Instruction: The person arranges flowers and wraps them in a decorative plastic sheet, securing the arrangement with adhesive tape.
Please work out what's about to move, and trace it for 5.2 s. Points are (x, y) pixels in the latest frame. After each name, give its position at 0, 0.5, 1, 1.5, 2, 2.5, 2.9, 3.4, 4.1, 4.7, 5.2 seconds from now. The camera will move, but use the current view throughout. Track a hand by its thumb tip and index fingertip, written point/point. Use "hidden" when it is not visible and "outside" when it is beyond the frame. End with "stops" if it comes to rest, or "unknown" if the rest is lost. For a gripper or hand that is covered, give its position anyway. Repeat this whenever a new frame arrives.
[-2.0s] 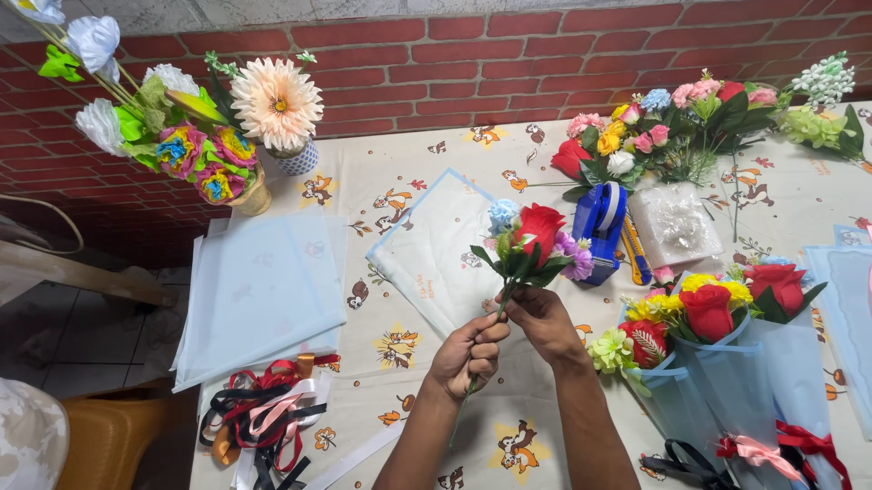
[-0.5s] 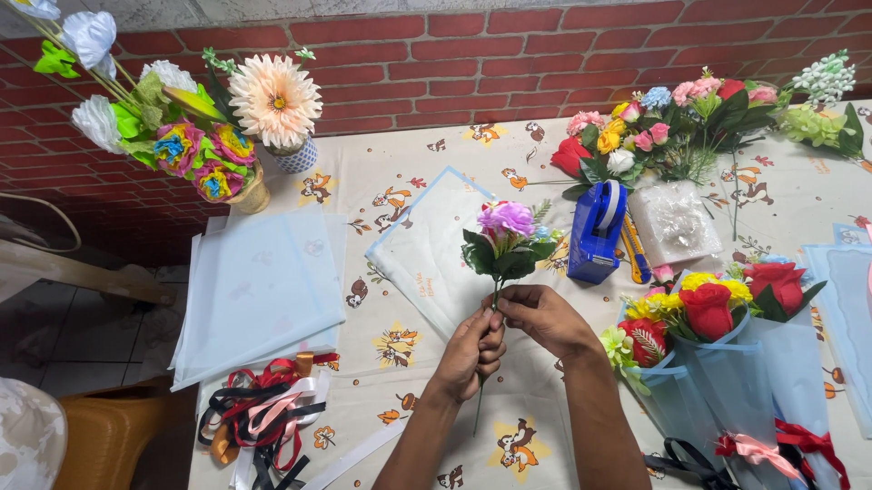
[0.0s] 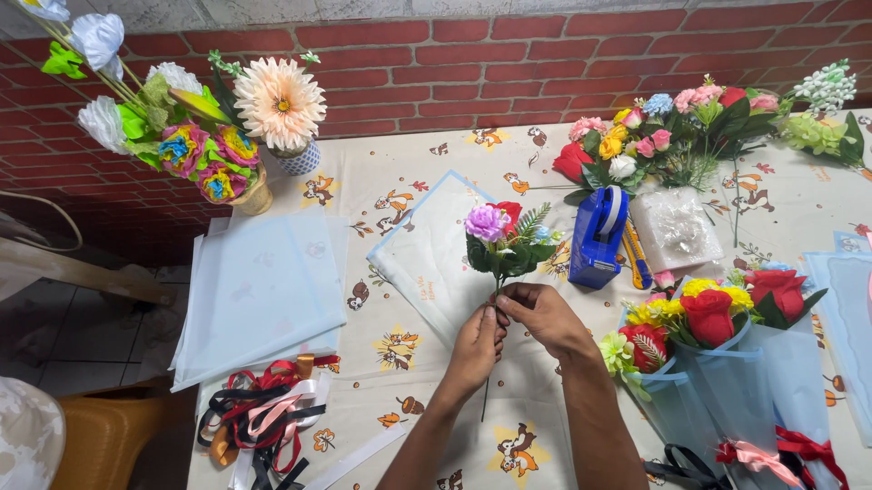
small flower bunch with red rose: (503, 256) (488, 254) (483, 249) (477, 239) (469, 237) (467, 238) (467, 243) stops
left hand: (490, 307)/(507, 325) (477, 302)/(487, 316) (473, 299)/(469, 309) (468, 285)/(482, 298) (466, 283)/(472, 296) (471, 294)/(483, 298) (468, 302)/(480, 304) (473, 301)/(484, 310) (486, 315)/(488, 313) (481, 316)/(487, 322) (479, 317)/(487, 322)
right hand: (491, 300)/(491, 305) (478, 292)/(477, 292) (474, 285)/(478, 293) (469, 280)/(472, 285) (470, 275)/(468, 279) (463, 278)/(462, 278) (468, 282)/(468, 278) (465, 282)/(466, 281) (466, 302)/(462, 296) (463, 298)/(463, 292) (462, 294)/(465, 295)

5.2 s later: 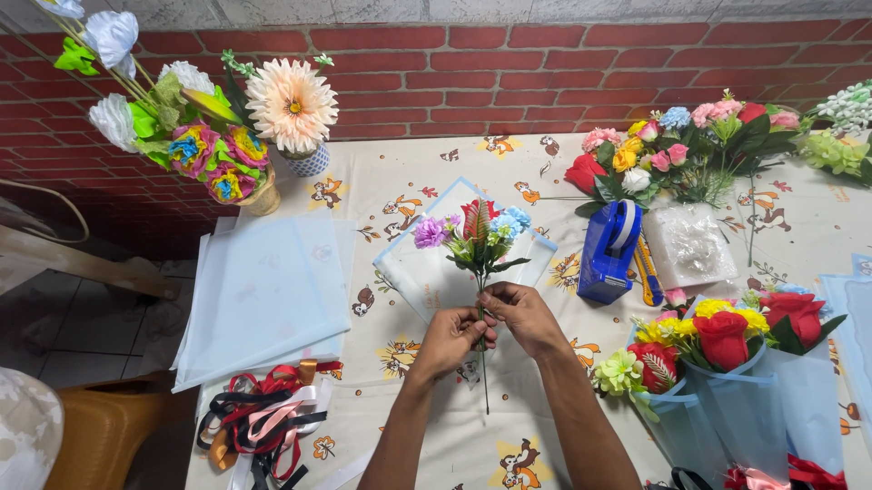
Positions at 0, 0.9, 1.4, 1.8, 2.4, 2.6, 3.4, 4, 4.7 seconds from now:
small flower bunch with red rose: (478, 250) (482, 245) (484, 244) (475, 243) (496, 211) (478, 201) (463, 216) stops
left hand: (487, 320)/(495, 325) (494, 318)/(501, 318) (496, 316)/(499, 315) (488, 315)/(493, 315) (460, 327)/(471, 323) (471, 328)/(477, 311) (466, 338)/(461, 312) (456, 324)/(443, 314) (459, 260)/(464, 243)
right hand: (472, 296)/(475, 298) (490, 284)/(481, 283) (479, 286)/(479, 282) (470, 298)/(471, 295) (493, 254)/(491, 254) (477, 245)/(476, 245) (467, 251)/(470, 242) (465, 254)/(467, 253) (466, 267)/(466, 252)

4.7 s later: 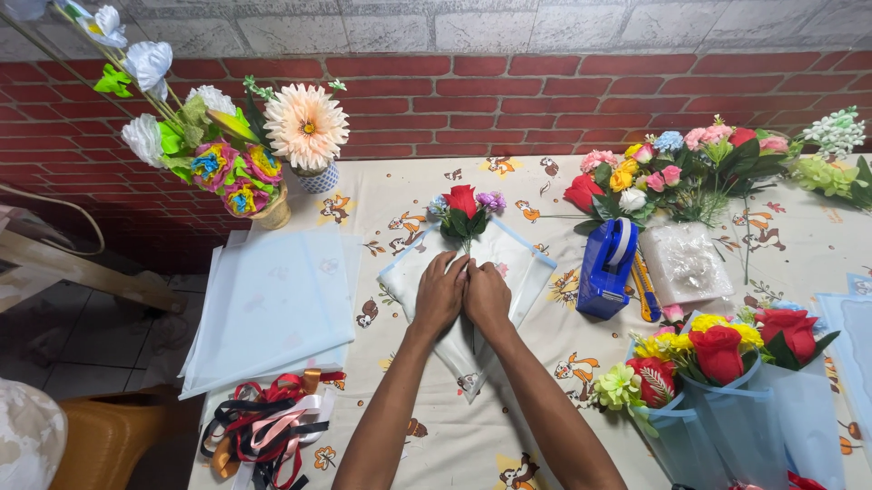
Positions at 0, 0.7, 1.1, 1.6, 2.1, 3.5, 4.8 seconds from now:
left hand: (462, 272)/(467, 257) (473, 277)/(468, 257) (479, 294)/(470, 255) (483, 289)/(472, 258) (476, 288)/(474, 258) (481, 280)/(472, 267) (483, 281)/(478, 274)
right hand: (469, 279)/(469, 265) (473, 299)/(476, 289) (485, 339)/(486, 320) (470, 324)/(478, 319) (487, 307)/(495, 295) (473, 306)/(481, 293) (482, 299)/(485, 297)

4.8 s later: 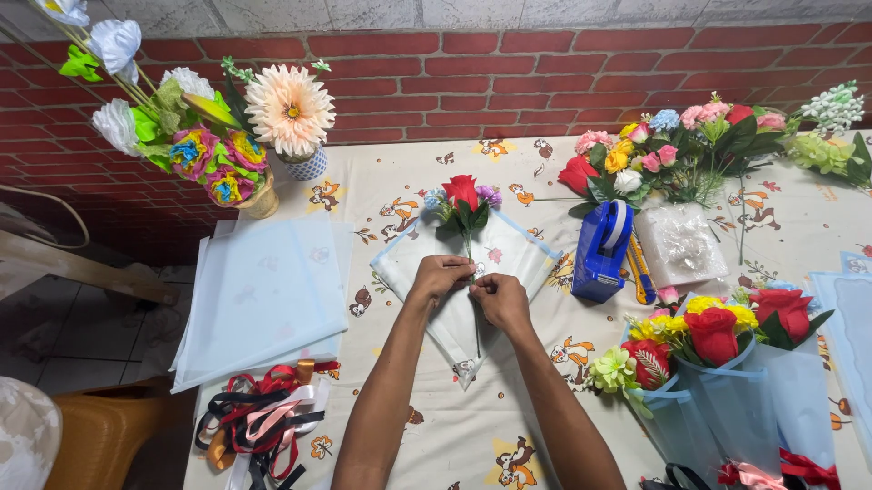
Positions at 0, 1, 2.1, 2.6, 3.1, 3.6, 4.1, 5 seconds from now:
left hand: (475, 270)/(470, 263) (477, 266)/(472, 265) (467, 268)/(467, 266) (467, 267)/(463, 267) (470, 267)/(464, 250) (471, 271)/(468, 253) (471, 284)/(465, 251) (463, 287)/(465, 254)
right hand: (474, 289)/(477, 287) (472, 294)/(477, 287) (468, 293)/(470, 281) (466, 294)/(467, 285) (464, 296)/(464, 290) (463, 299)/(462, 291) (470, 328)/(476, 303) (469, 342)/(476, 312)

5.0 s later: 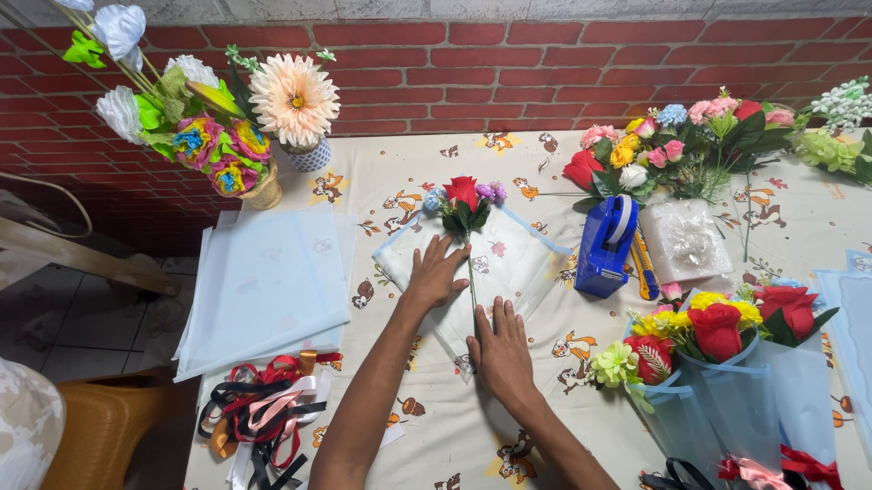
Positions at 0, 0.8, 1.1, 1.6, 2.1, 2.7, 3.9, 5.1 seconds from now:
right hand: (471, 337)/(478, 307) (458, 333)/(470, 308) (458, 335)/(469, 309) (458, 351)/(471, 309) (477, 346)/(481, 302) (480, 347)/(480, 309) (609, 261)/(606, 266) (540, 296)/(538, 292)

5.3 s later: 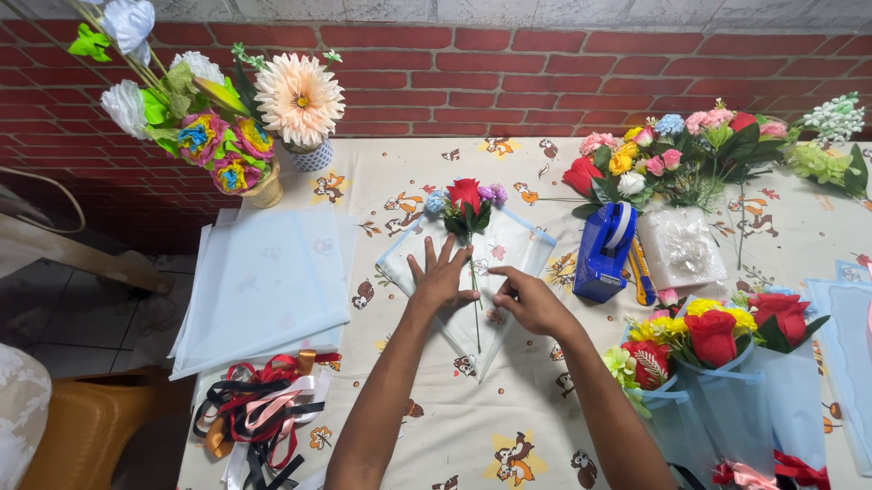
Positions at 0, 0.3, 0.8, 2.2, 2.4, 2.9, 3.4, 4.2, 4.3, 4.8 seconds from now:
left hand: (478, 296)/(470, 249) (479, 296)/(469, 248) (475, 298)/(469, 248) (479, 297)/(469, 248) (479, 296)/(470, 249) (469, 275)/(470, 250) (469, 275)/(453, 243) (472, 277)/(427, 232) stops
right hand: (495, 297)/(487, 273) (478, 274)/(476, 258) (473, 276)/(478, 259) (478, 276)/(493, 263) (479, 277)/(493, 264) (477, 276)/(493, 263) (482, 270)/(487, 260) (479, 276)/(486, 265) stops

